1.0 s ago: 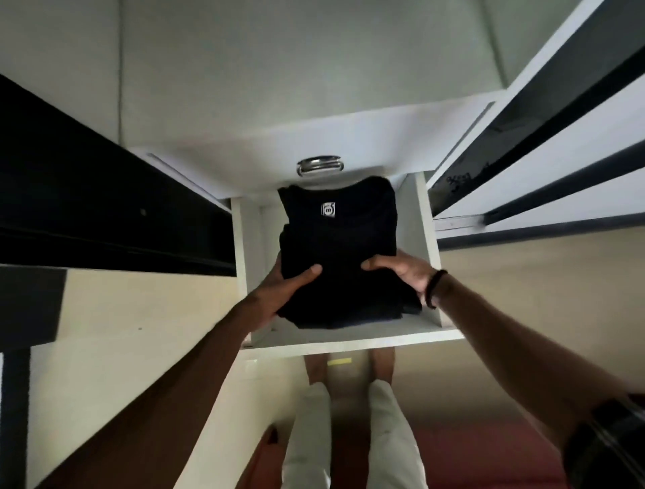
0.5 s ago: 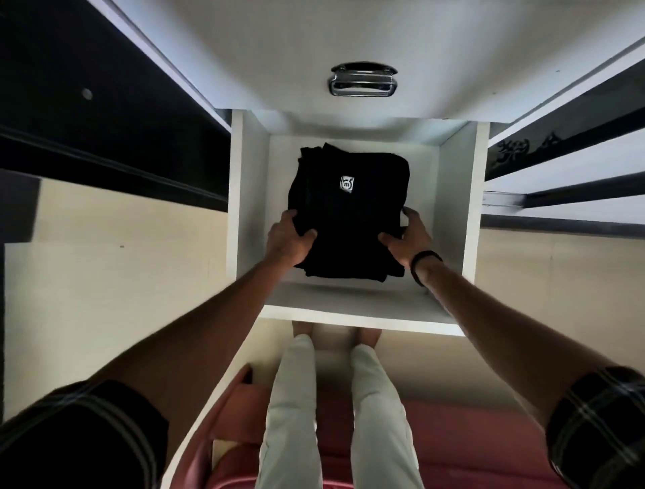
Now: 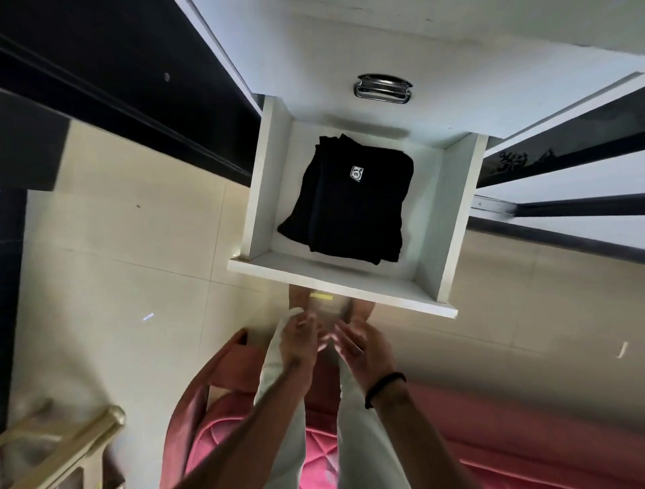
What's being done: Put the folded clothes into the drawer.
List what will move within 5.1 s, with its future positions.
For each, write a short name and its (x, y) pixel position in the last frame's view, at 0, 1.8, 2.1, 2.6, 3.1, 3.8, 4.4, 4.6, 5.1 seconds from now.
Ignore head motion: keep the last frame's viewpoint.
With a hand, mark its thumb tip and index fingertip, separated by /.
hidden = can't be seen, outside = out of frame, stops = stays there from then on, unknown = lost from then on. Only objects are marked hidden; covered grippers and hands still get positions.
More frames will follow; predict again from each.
white drawer with metal handle: hidden (357, 157) (366, 155) (361, 165) (354, 210) (352, 220) (355, 205) stops
left hand: (317, 312)/(321, 314) (348, 180)/(341, 175) (325, 276)/(324, 268) (347, 152)/(336, 165) (341, 254)/(337, 256) (366, 269)/(364, 280) (529, 334)/(518, 335) (620, 426)/(609, 425) outside
right hand: (353, 321)/(347, 320) (357, 163)/(360, 163) (363, 167)/(361, 167) (384, 164)/(371, 174) (353, 257)/(355, 259) (375, 272)/(374, 282) (553, 370)/(535, 367) (633, 458)/(611, 451) outside

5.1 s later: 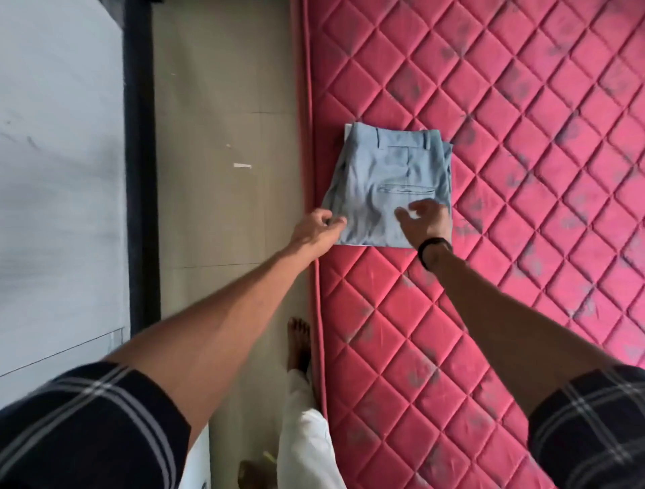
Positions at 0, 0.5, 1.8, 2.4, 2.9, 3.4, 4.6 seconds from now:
folded grey trousers: (389, 186) (390, 191) outside outside outside outside hidden
left hand: (344, 218)/(334, 219) (363, 206)/(325, 195) outside outside outside outside outside
right hand: (395, 212)/(405, 214) (414, 205)/(439, 199) outside outside/(124, 473) outside outside outside

